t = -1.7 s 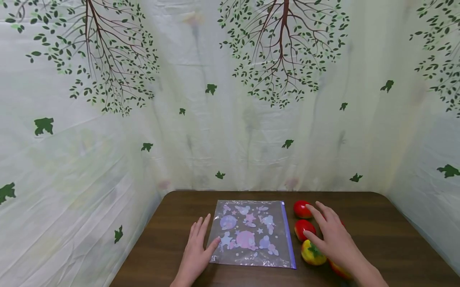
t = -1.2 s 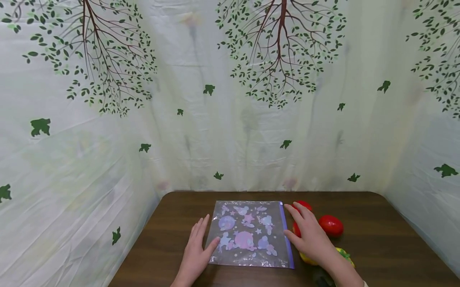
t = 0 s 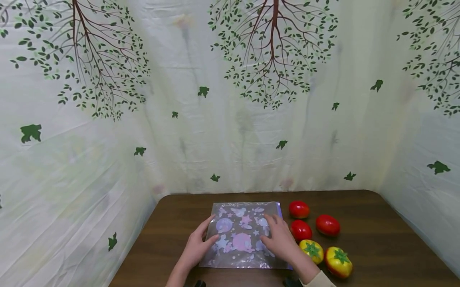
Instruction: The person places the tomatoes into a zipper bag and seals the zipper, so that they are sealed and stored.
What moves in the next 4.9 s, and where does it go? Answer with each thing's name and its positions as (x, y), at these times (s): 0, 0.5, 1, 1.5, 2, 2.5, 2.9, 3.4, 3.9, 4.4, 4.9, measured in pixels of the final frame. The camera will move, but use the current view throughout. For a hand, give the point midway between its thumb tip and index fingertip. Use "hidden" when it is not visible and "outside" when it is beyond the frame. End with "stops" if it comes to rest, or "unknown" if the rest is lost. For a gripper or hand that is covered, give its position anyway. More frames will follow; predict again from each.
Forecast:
left hand: (210, 224) (208, 230) (208, 234) (206, 234) (202, 235) (202, 237) (202, 236) (202, 236) (209, 219) (237, 210) (253, 208)
right hand: (255, 226) (257, 229) (261, 228) (264, 226) (263, 223) (265, 220) (268, 216) (269, 213) (266, 212) (266, 207) (263, 206)

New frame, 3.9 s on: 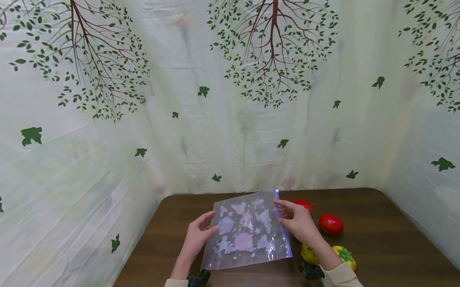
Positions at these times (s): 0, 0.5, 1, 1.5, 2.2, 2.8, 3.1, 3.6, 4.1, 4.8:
clear zipper bag with cartoon prints and purple zipper: (246, 230) (251, 229) (243, 230) (238, 232) (237, 233) (235, 233) (235, 232) stops
left hand: (211, 219) (239, 210) (255, 208) (260, 208) (261, 209) (257, 210) (255, 208) (252, 208) (250, 206) (250, 202)
right hand: (268, 211) (268, 206) (265, 205) (262, 206) (262, 204) (265, 204) (275, 200) (287, 205) (290, 218) (291, 224)

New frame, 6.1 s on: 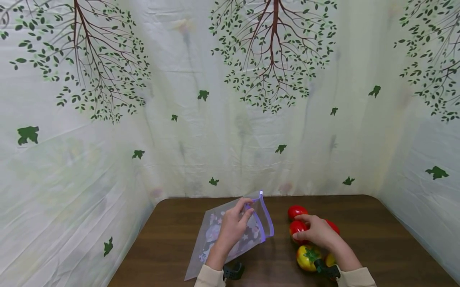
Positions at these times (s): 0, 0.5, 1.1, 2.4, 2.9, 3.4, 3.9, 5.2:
clear zipper bag with cartoon prints and purple zipper: (230, 234) (230, 234) (232, 235) (234, 235) (234, 235) (235, 236) (236, 236) (241, 237)
red tomato with a yellow end: (300, 231) (300, 224) (298, 218) (281, 217) (277, 219) (276, 219) (274, 219) (220, 241)
right hand: (287, 227) (288, 221) (286, 214) (271, 212) (269, 214) (267, 215) (266, 215) (273, 213)

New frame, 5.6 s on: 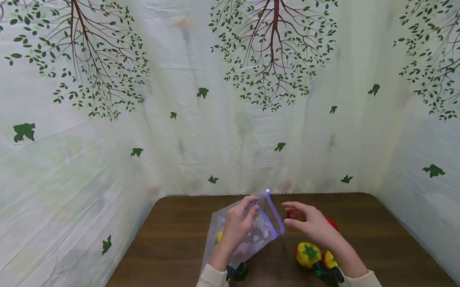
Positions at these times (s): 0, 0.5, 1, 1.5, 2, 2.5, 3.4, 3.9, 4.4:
yellow tomato with a green stem: (308, 255) (308, 255) (308, 255) (308, 255) (307, 254) (306, 255) (305, 246) (303, 235) (298, 227)
right hand: (276, 213) (285, 223) (292, 239) (292, 248) (292, 253) (292, 255) (290, 245) (288, 233) (285, 223)

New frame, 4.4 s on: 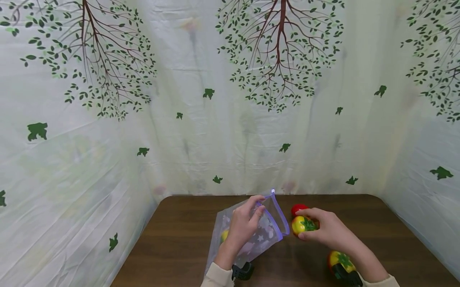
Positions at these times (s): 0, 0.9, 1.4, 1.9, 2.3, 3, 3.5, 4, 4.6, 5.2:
yellow tomato with a green stem: (304, 227) (290, 216) (288, 219) (287, 220) (287, 221) (252, 240) stops
right hand: (290, 224) (278, 209) (276, 212) (274, 214) (274, 214) (275, 215) (284, 208) (298, 203) (311, 204) (317, 212)

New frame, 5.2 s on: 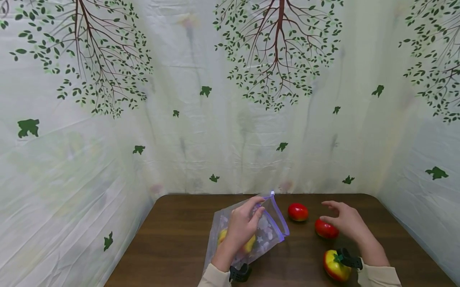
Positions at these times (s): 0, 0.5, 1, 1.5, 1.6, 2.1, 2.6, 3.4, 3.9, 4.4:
red oval tomato: (326, 228) (326, 228) (326, 228) (327, 227) (327, 228) (327, 227) (330, 225) (330, 220) (331, 217) (331, 215)
right hand: (313, 211) (314, 217) (315, 221) (315, 224) (315, 224) (315, 224) (317, 222) (319, 218) (319, 215) (319, 212)

